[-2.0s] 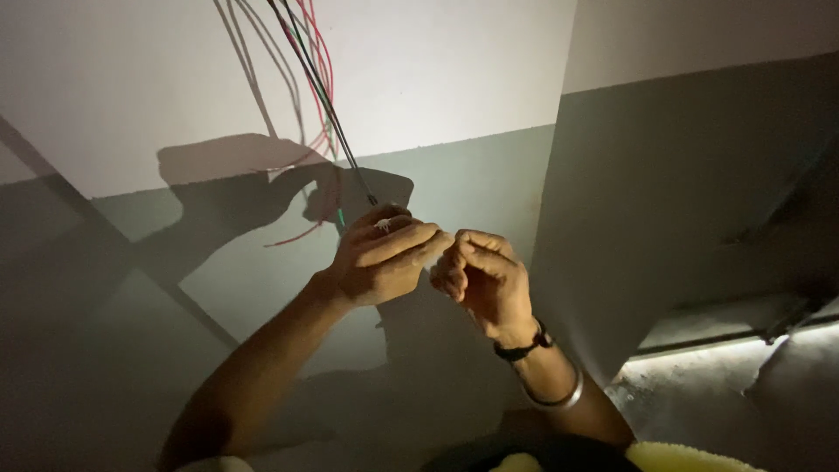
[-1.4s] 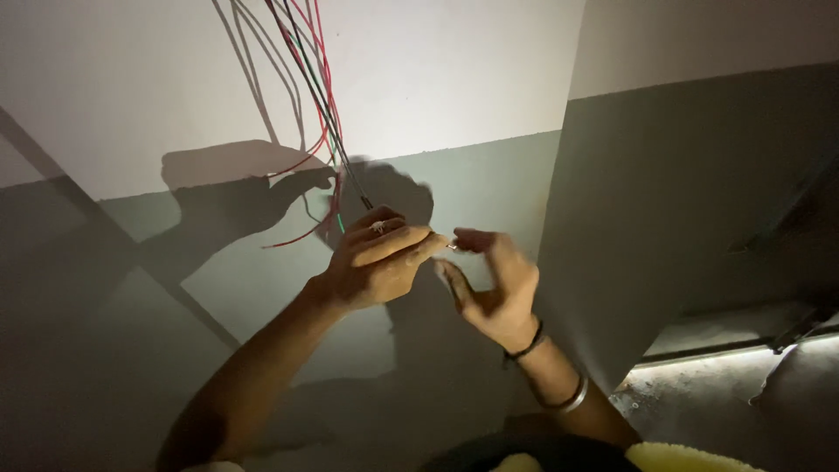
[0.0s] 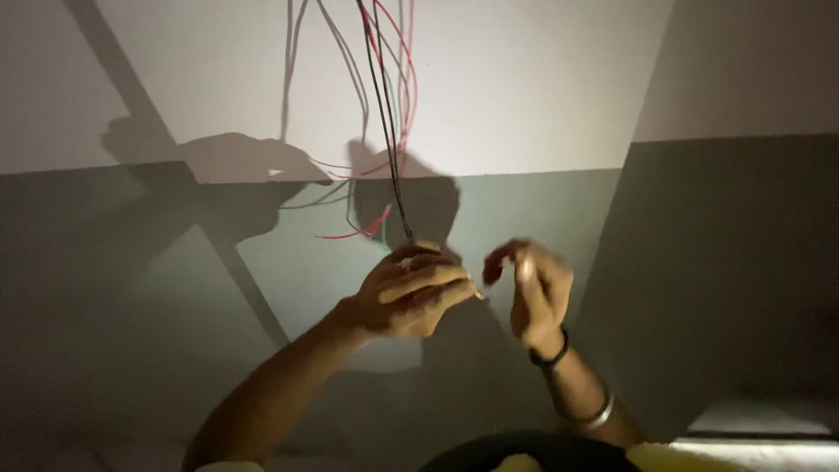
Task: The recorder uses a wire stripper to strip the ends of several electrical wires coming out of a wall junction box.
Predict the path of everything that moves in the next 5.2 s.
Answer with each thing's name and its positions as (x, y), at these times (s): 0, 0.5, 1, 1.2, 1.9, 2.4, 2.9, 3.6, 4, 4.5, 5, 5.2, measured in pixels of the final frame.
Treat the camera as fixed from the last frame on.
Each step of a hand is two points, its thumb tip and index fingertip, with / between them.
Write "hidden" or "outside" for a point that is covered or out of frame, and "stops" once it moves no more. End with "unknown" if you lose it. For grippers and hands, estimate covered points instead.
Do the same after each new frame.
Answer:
pair of black wires: (388, 131) (384, 98) (444, 103) (443, 106) (435, 111) (406, 75) stops
green wire: (396, 138) (396, 138) (396, 138) (396, 138) (431, 125) (465, 122) (425, 133) (422, 148) (420, 152) stops
left hand: (460, 286)/(469, 288) (454, 304)/(462, 298) (503, 286)/(515, 277) (502, 276)/(515, 266) (470, 289)/(490, 272) (495, 246)/(522, 224) (490, 275)/(505, 273) (487, 291)/(502, 289) (493, 292)/(502, 291) (485, 295)/(499, 292) stops

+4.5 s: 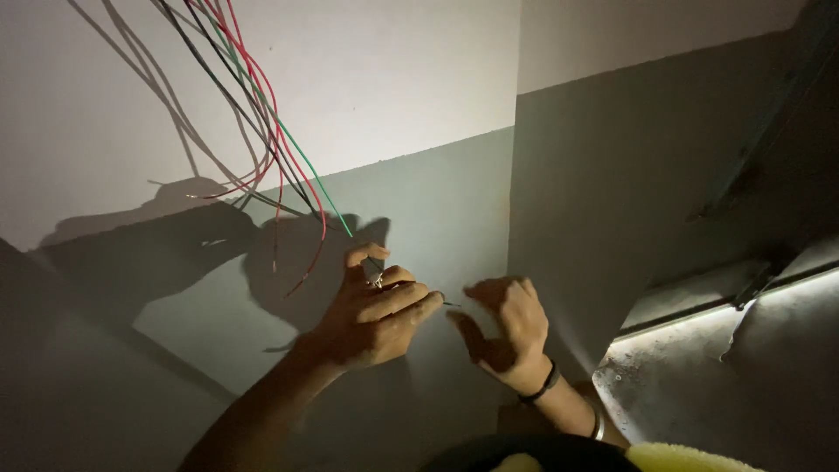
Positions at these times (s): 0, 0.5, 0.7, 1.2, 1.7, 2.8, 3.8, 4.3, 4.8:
green wire: (309, 163) (313, 162) (310, 164) (309, 164) (295, 164) (303, 163) (274, 156) (165, 94) (238, 8)
left hand: (426, 307)/(440, 301) (427, 306)/(441, 303) (426, 304)/(439, 301) (419, 304)/(439, 300) (417, 301)/(434, 299) (425, 308)/(428, 306) (286, 262)/(292, 179) (216, 222)/(165, 177) (227, 174)/(196, 111)
right hand: (466, 299)/(465, 289) (458, 304)/(468, 294) (466, 310)/(468, 314) (457, 301)/(461, 300) (459, 303)/(458, 297) (451, 305)/(447, 303) (381, 216)/(378, 216) unknown

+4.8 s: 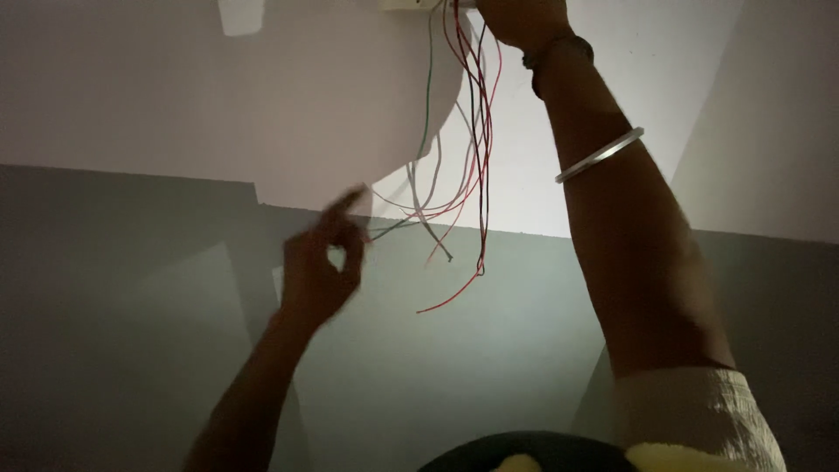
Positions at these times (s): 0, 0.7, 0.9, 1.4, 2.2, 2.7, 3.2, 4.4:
green wire: (425, 151) (474, 196) stops
single red wire: hidden (501, 192) (480, 205) (483, 211) (478, 221) (475, 223) (469, 220) (464, 217)
left hand: (365, 239)/(368, 196) (511, 318)/(541, 304) (515, 355)/(523, 347) (499, 354)/(541, 323) (497, 357)/(534, 339) (496, 364)/(527, 345) (492, 357)/(524, 340) (483, 353)/(513, 337)

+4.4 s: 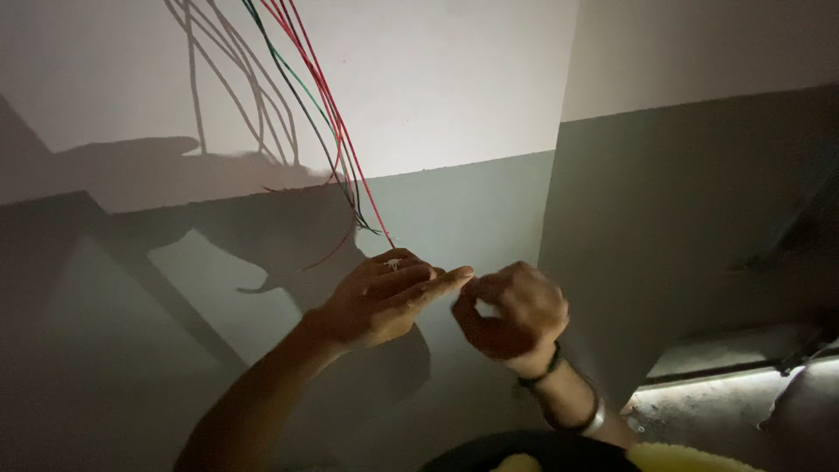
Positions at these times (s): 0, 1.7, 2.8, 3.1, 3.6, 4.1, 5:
single red wire: (349, 142) (372, 114) stops
pair of red wires: (338, 138) hidden (346, 66) (390, 119) (389, 143) (346, 138) (330, 157)
right hand: (459, 291)/(468, 287) (604, 186)/(570, 195) (494, 245)/(455, 222) (436, 302)/(414, 279) (455, 285)/(452, 276) (478, 294)/(481, 284) (467, 302)/(474, 284)

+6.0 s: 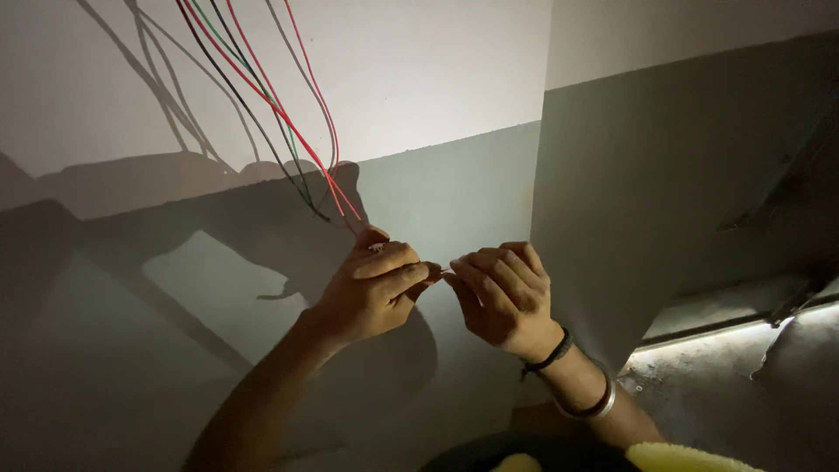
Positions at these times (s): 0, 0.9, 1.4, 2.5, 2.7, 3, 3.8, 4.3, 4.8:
pair of red wires: (304, 144) (300, 148) (311, 149) (308, 149) (308, 152) (297, 142) (298, 142) (298, 148) (285, 146)
left hand: (431, 283)/(431, 275) (432, 291)/(434, 282) (434, 295)/(436, 286) (429, 302)/(431, 291) (430, 300)/(434, 289) (429, 299)/(435, 291) (431, 308)/(431, 300) (431, 315)/(435, 306) (435, 310)/(440, 303)
right hand: (448, 271)/(454, 267) (446, 279)/(452, 270) (442, 296)/(452, 270) (440, 291)/(440, 289) (447, 293)/(448, 292) (445, 299)/(446, 287) (448, 287)/(455, 287) (453, 307)/(446, 309) (452, 299)/(464, 295)

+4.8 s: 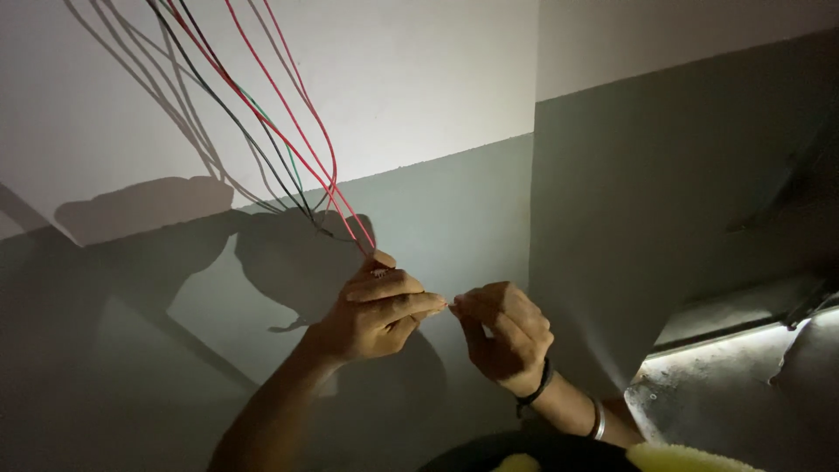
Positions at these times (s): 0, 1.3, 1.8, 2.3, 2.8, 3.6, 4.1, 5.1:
pair of red wires: (294, 155) (295, 136) (287, 149) (314, 156) (284, 152) (311, 144) (319, 145) (305, 135)
left hand: (437, 311)/(441, 305) (413, 270)/(433, 242) (432, 261)/(443, 244) (401, 294)/(402, 290) (446, 267)/(457, 252) (428, 280)/(440, 268) (432, 280)/(439, 276) (430, 284)/(442, 286)
right hand: (453, 301)/(464, 297) (458, 286)/(458, 284) (458, 270)/(453, 275) (506, 242)/(500, 245) (470, 285)/(469, 286) (452, 282)/(461, 283) (450, 277)/(455, 273) (444, 287)/(463, 275)

